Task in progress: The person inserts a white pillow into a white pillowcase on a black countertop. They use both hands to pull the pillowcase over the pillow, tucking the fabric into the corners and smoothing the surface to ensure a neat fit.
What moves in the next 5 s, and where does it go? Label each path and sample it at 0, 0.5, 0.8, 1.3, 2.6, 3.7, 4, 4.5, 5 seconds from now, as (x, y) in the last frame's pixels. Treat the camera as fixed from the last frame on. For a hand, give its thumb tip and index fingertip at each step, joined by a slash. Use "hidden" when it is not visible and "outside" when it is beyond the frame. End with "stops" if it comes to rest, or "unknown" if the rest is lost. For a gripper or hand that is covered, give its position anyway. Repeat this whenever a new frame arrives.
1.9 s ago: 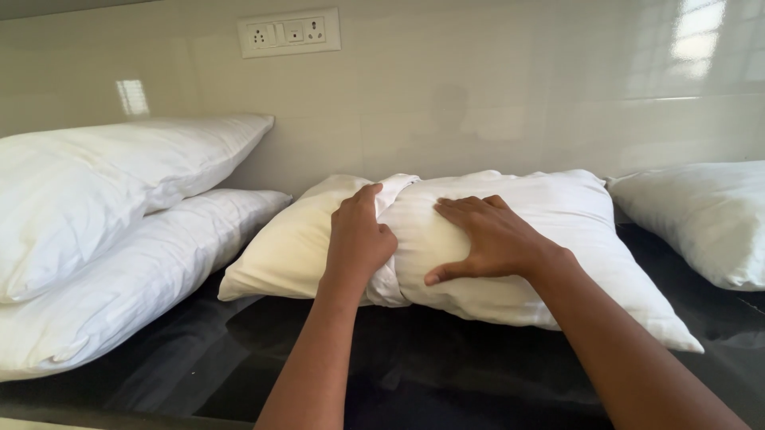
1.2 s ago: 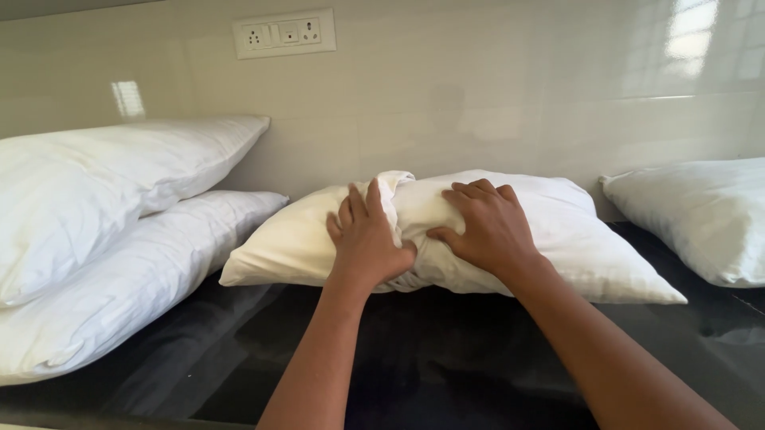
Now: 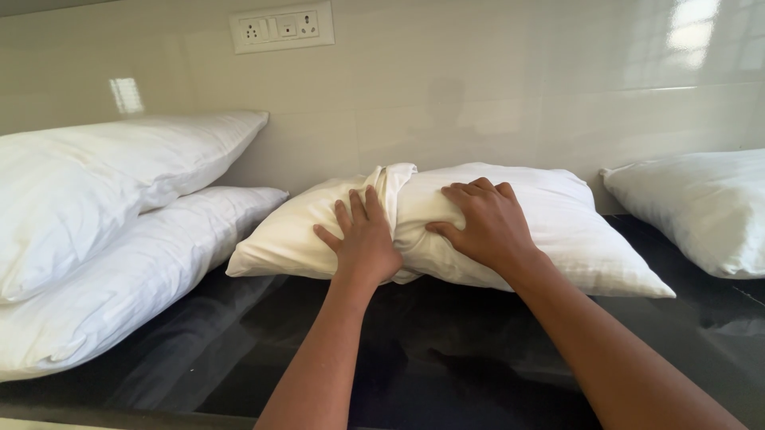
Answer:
off-white pillowcase: (327, 229) (327, 228) (329, 229) (333, 227) (332, 219) (333, 215) stops
left hand: (380, 253)/(364, 189) (387, 262)/(364, 188) (387, 258)/(366, 188) (387, 249)/(368, 187) (392, 247)/(309, 214) (398, 245)/(330, 203) (384, 240)/(336, 194) (388, 233)/(339, 193) (356, 230)/(351, 200)
right hand: (431, 230)/(447, 189) (431, 229)/(447, 190) (431, 229)/(447, 191) (423, 246)/(420, 209) (456, 239)/(443, 186) (449, 244)/(423, 195) (457, 241)/(427, 198) stops

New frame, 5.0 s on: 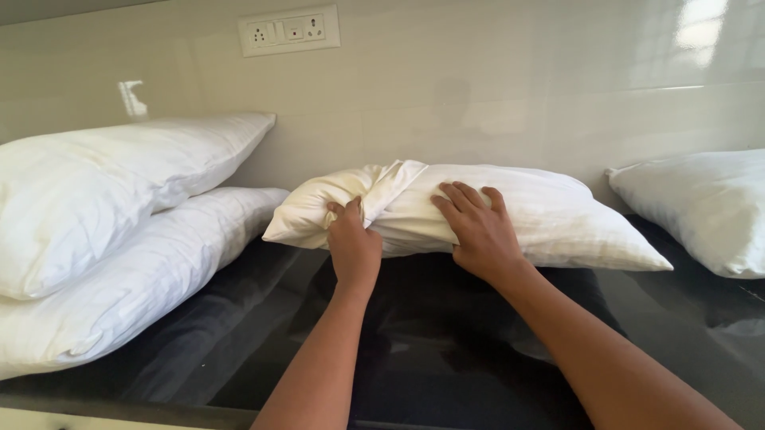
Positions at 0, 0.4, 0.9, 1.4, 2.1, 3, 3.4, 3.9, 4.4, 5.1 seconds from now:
white pillow: (477, 215) (477, 214) (477, 214) (476, 214) (477, 214) (478, 222) (477, 224) (477, 228) stops
off-white pillowcase: (339, 209) (339, 217) (337, 216) (336, 217) (337, 211) (333, 218) stops
left hand: (361, 229)/(356, 199) (396, 227)/(352, 196) (374, 222)/(319, 208) (379, 235)/(326, 203) (358, 237)/(350, 196) (351, 226)/(352, 218) (379, 221)/(358, 187) (367, 219)/(366, 193) (407, 202)/(387, 181) (403, 217)/(388, 233)
right hand: (464, 241)/(437, 197) (468, 239)/(439, 199) (466, 240)/(438, 202) (467, 241)/(439, 204) (467, 233)/(442, 205) (460, 236)/(448, 229) (449, 243)/(449, 229) (432, 229)/(443, 214) (437, 250)/(455, 254) (449, 199)/(463, 174)

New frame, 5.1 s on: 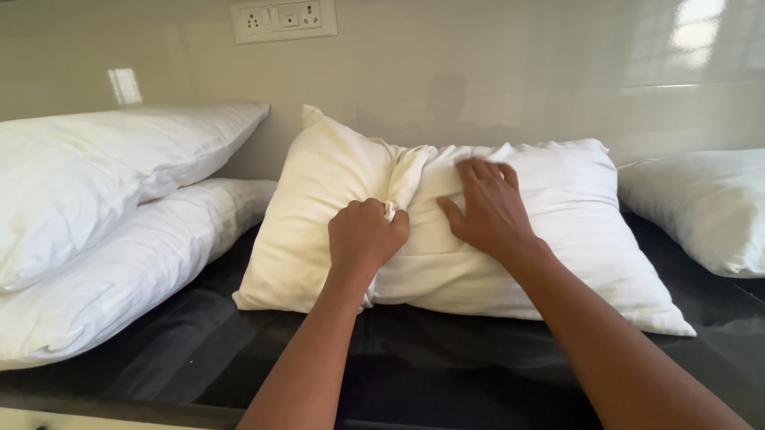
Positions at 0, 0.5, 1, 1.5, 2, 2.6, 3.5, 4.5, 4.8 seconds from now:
white pillow: (475, 232) (478, 238) (474, 238) (473, 242) (469, 241) (467, 243) (463, 244) (468, 244) (470, 247)
left hand: (398, 214)/(382, 230) (402, 213)/(387, 227) (418, 195)/(388, 189) (429, 161)/(413, 137) (408, 153)/(403, 148) (410, 157)/(414, 158) (401, 149)/(400, 145) (389, 160)/(398, 153) (371, 170)/(393, 149)
right hand: (445, 196)/(459, 171) (464, 187)/(466, 194) (463, 197)/(468, 205) (461, 197)/(470, 208) (460, 195)/(470, 210) (463, 197)/(472, 212) (466, 196)/(477, 212) stops

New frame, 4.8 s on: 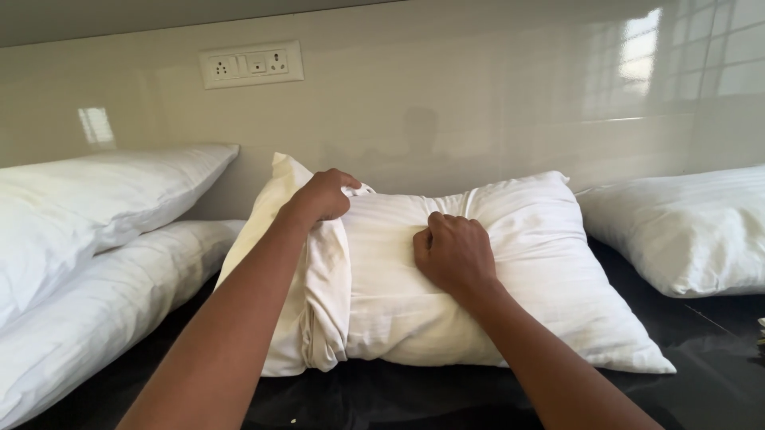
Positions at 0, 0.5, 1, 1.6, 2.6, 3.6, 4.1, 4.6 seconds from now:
white pillow: (433, 279) (436, 279) (437, 280) (433, 279) (438, 268) (433, 253) (441, 251) (449, 250)
off-white pillowcase: (288, 268) (284, 271) (281, 274) (274, 276) (277, 278) (281, 264) (288, 259) (295, 248)
left hand: (333, 207)/(355, 184) (333, 245)/(339, 196) (318, 256)/(342, 211) (319, 258)/(333, 221) (325, 268)/(335, 227) (352, 281)/(253, 240) (339, 292)/(262, 252) (321, 288)/(270, 239)
right hand: (427, 231)/(437, 245) (428, 231)/(438, 243) (429, 231)/(438, 242) (429, 228)/(435, 233) (399, 313)/(377, 235) (393, 267)/(394, 221) (395, 267)/(398, 221) (404, 262)/(403, 220)

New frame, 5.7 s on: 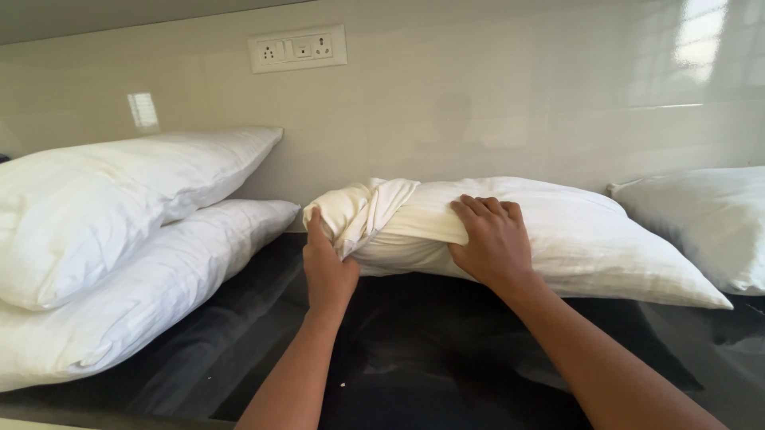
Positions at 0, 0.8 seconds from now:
left hand: (345, 255)/(314, 208) (354, 248)/(340, 219)

